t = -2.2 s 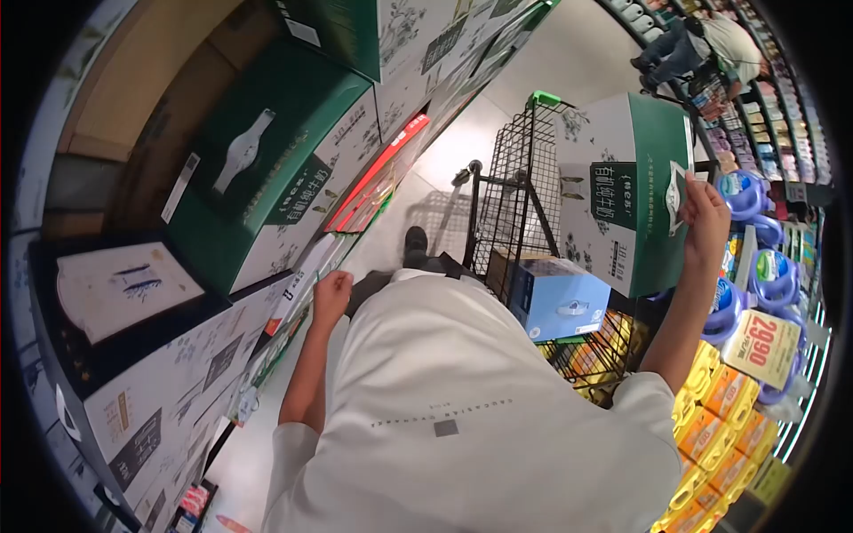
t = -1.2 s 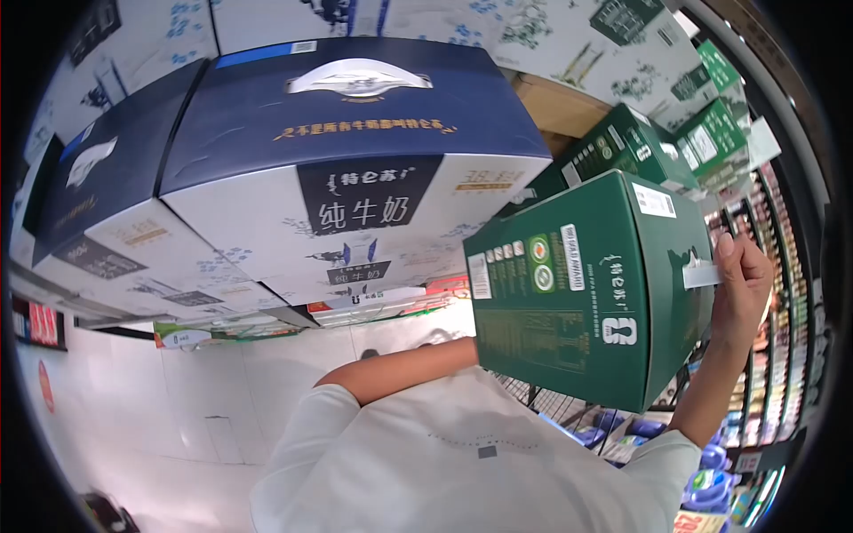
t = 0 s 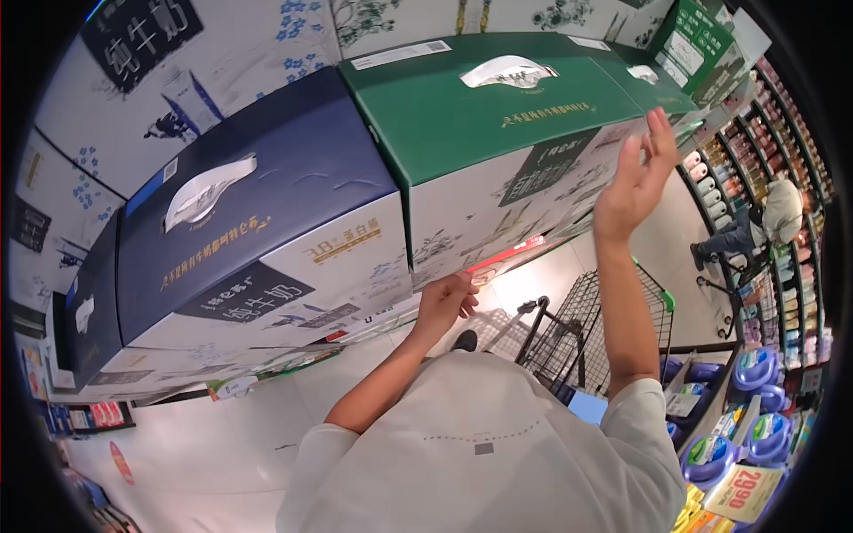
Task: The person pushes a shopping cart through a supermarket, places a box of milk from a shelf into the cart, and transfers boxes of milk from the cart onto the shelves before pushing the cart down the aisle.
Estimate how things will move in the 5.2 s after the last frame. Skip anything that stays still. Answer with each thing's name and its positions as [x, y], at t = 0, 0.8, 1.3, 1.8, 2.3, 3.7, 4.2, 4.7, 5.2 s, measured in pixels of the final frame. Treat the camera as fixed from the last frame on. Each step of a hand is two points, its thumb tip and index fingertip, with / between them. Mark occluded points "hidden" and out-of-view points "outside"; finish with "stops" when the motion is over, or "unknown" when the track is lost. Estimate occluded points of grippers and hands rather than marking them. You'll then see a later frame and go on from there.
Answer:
black wire shopping cart with green corners: [586, 340] [586, 340] [600, 377] [601, 390] [617, 383] [661, 326] [685, 281] [708, 256] [716, 232]
left hand: [463, 273]/[475, 296] [464, 336]/[458, 336] [503, 324]/[495, 326] [471, 361]/[464, 360] [545, 412]/[540, 402] [594, 329]/[596, 328] [643, 289]/[640, 281] [672, 258]/[670, 253] [694, 251]/[693, 249]
right hand: [630, 138]/[636, 111] [621, 310]/[633, 296] [625, 497]/[627, 500] [576, 509]/[571, 513] [565, 468]/[562, 470] [639, 414]/[640, 416] [676, 359]/[674, 367] [710, 320]/[707, 328] [734, 297]/[732, 303]

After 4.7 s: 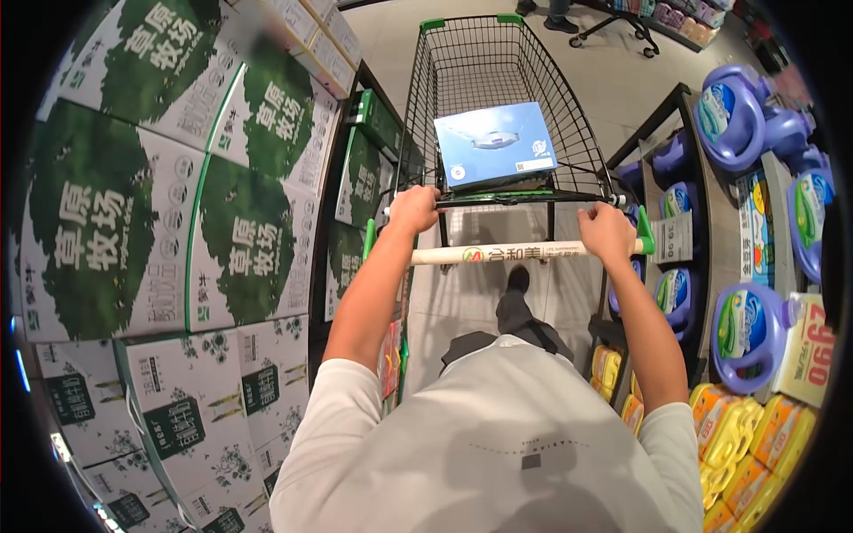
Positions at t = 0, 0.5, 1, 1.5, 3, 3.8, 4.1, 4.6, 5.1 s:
black wire shopping cart with green corners: [490, 123] [480, 46] outside outside outside [255, 22] [242, 32] [218, 51] [206, 64]
left hand: [442, 210]/[435, 204] [474, 132]/[473, 127] [447, 63]/[445, 60] [439, 27]/[437, 24] [336, 20]/[332, 21] [280, 33]/[278, 37] [263, 43]/[261, 46] [238, 56]/[238, 59] [228, 63]/[227, 66]
right hand: [585, 214]/[594, 220] [606, 91]/[613, 98] [553, 21]/[562, 29] outside outside outside [276, 1]/[281, 1] [248, 17]/[252, 17] [234, 28]/[237, 27]

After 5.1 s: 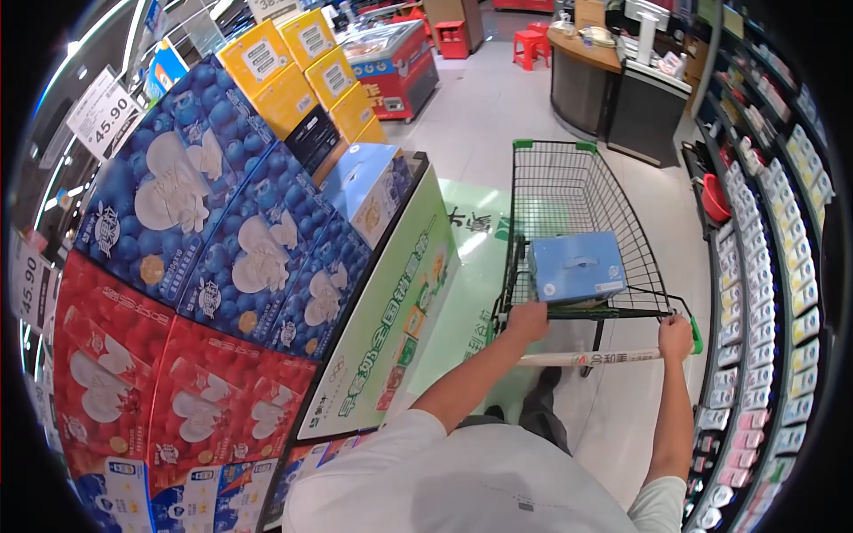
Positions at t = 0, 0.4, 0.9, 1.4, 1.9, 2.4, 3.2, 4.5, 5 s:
black wire shopping cart with green corners: [573, 236] [561, 189] [568, 147] [553, 126] [535, 131] [535, 131] [535, 131] [535, 131] [556, 156]
light blue milk box: [577, 268] [577, 268] [577, 268] [577, 268] [577, 268] [572, 141] [406, 91] [353, 148] [353, 148]
left hand: [545, 321]/[540, 314] [572, 268]/[565, 257] [488, 255]/[482, 261] [466, 286]/[462, 294] [447, 269]/[444, 275] [457, 275]/[456, 281] [443, 129]/[441, 130] [444, 220]/[446, 228] [438, 248]/[434, 255]
right hand: [670, 319]/[672, 325] [669, 250]/[673, 256] [575, 201]/[578, 205] [597, 191]/[602, 195] [596, 155]/[600, 159] [577, 125]/[579, 129] [410, 48]/[420, 49] [506, 131]/[507, 128] [653, 193]/[664, 198]

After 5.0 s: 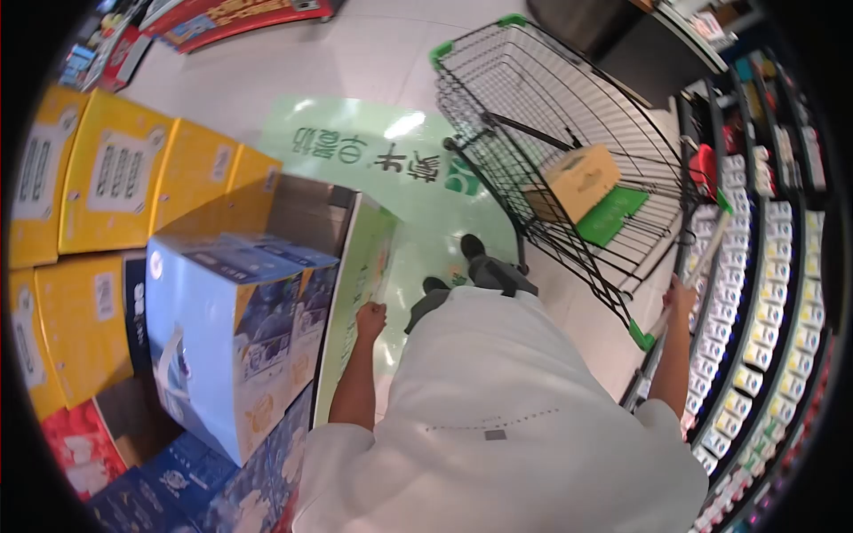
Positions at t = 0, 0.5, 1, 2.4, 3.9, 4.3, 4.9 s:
black wire shopping cart with green corners: [560, 149] [541, 133] [494, 90] [337, 29] [209, 35] [193, 34] [174, 47]
left hand: [386, 304]/[382, 310] [400, 304]/[397, 310] [481, 194]/[469, 179] [417, 115]/[362, 82] [245, 35]/[241, 43] [217, 48]/[214, 55] [189, 50]/[190, 53]
right hand: [674, 276]/[681, 282] [663, 254]/[675, 256] [638, 192]/[647, 185] [449, 11]/outside outside [232, 0]/outside [210, 14]/[212, 11]

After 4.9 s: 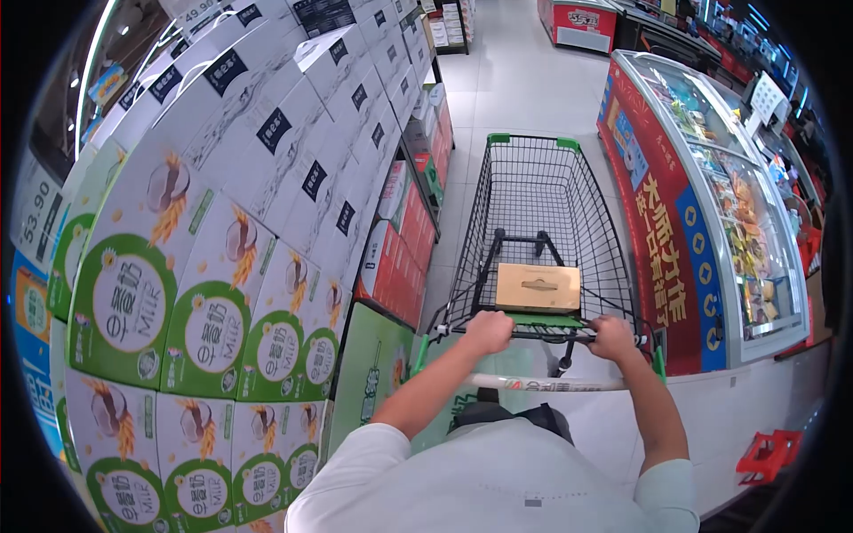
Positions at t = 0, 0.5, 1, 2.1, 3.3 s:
black wire shopping cart with green corners: [537, 243] [551, 169] [543, 116] [511, 56] [493, 19]
left hand: [504, 339]/[503, 334] [535, 250]/[533, 249] [533, 170]/[531, 172] [510, 79]/[509, 80] [482, 68]/[480, 72]
right hand: [585, 341]/[596, 333] [607, 246]/[616, 243] [592, 169]/[599, 167] [555, 81]/[557, 79] [504, 36]/[502, 32]

